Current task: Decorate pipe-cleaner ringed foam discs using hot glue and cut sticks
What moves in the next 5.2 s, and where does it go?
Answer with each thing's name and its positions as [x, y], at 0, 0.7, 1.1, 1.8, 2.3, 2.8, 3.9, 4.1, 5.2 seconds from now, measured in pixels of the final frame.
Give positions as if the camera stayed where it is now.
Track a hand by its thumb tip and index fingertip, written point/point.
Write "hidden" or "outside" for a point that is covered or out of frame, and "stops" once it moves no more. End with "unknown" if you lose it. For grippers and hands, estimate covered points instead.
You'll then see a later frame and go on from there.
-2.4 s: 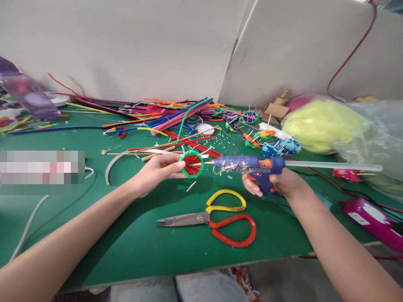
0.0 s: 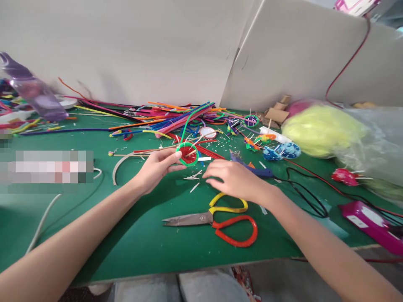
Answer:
red disc with green pipe-cleaner rim: [188, 154] [191, 158] [194, 163] [196, 168] stops
left hand: [186, 153]/[188, 155] [188, 156]/[190, 161] [193, 162]/[193, 163] [193, 165]/[195, 168] [193, 166]/[195, 168] [193, 166]/[197, 167] [194, 164]/[195, 169] stops
right hand: [208, 180]/[205, 182] [211, 172]/[212, 175] [209, 162]/[217, 171] [207, 166]/[217, 174] [207, 168]/[217, 174] [205, 170]/[214, 176] [208, 163]/[213, 177] [204, 173]/[213, 179] [207, 174]/[211, 180]

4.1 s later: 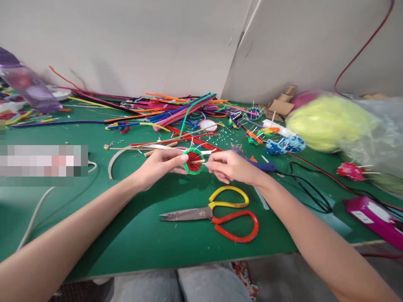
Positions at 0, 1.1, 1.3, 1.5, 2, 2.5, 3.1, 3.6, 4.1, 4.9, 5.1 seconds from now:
right hand: [203, 166]/[212, 173] [206, 167]/[211, 173] [206, 167]/[211, 173] [206, 167]/[210, 174] [206, 167]/[210, 173] [206, 163]/[210, 172] [206, 164]/[213, 174] [207, 163]/[212, 173] [209, 154]/[212, 170] [203, 166]/[214, 173] [203, 166]/[214, 173]

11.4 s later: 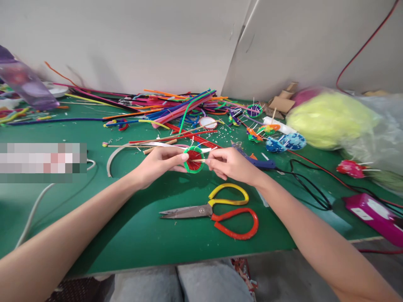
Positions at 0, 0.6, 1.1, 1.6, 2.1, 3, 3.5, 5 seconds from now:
blue hot glue gun: [257, 164] [257, 164] [257, 164] [257, 164] [257, 164] [257, 164] [257, 164] [259, 154]
left hand: [192, 157]/[194, 158] [192, 156]/[194, 159] [192, 157]/[195, 158] [192, 157]/[194, 159] [192, 155]/[194, 157] [185, 160]/[197, 148] [187, 158]/[198, 156] [186, 157]/[189, 151]
right hand: [205, 161]/[214, 171] [205, 161]/[213, 170] [206, 162]/[212, 170] [206, 157]/[212, 170] [210, 151]/[211, 167] [210, 158]/[221, 167] [207, 163]/[222, 170] [274, 164]/[246, 166]

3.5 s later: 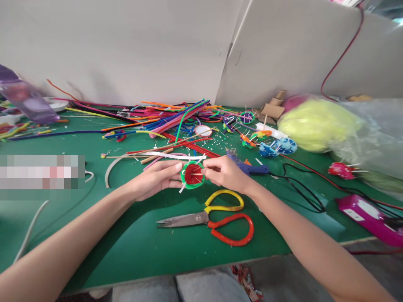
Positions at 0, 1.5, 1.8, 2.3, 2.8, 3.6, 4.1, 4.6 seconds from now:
red disc with green pipe-cleaner rim: [193, 174] [189, 170] [190, 171] [190, 171] [191, 173] [180, 156] [176, 153] [177, 154]
blue hot glue gun: [248, 168] [250, 162] [245, 164] [243, 164] [246, 158] [246, 167] stops
left hand: [182, 168]/[193, 166] [182, 167]/[185, 161] [183, 167]/[185, 163] [184, 168]/[186, 163] [185, 169]/[186, 165] [173, 152]/[172, 156] [167, 149]/[170, 153] [169, 149]/[170, 153]
right hand: [203, 171]/[217, 178] [263, 172]/[240, 173] [259, 175]/[243, 177] [257, 175]/[237, 173] [250, 166]/[240, 165] [226, 163]/[223, 163] [186, 177]/[186, 181] [191, 166]/[195, 170]

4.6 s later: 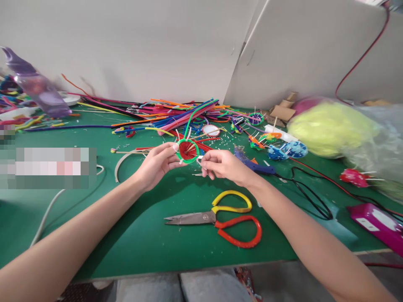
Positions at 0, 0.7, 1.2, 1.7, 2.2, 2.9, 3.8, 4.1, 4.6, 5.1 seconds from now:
red disc with green pipe-cleaner rim: [187, 151] [196, 167] [197, 168] [197, 168] [197, 168] [197, 169] [192, 163] [193, 163] [195, 166] [195, 166]
short white stick: [200, 163] [213, 159] [213, 158] [213, 159] [208, 158] [209, 160] [207, 153] stops
left hand: [180, 146]/[180, 149] [195, 161]/[194, 162] [196, 162]/[195, 164] [196, 162]/[195, 165] [196, 163]/[195, 164] [196, 163]/[196, 164] [187, 156]/[185, 159] [187, 158]/[186, 161] [190, 161]/[190, 161] [191, 161]/[191, 161]
right hand: [201, 164]/[203, 168] [211, 160]/[215, 154] [211, 161]/[215, 156] [211, 162]/[214, 157] [209, 162]/[211, 157] [208, 162]/[210, 158] [212, 148]/[208, 153] [202, 160]/[206, 159] [204, 157]/[209, 160] [205, 158]/[208, 161]

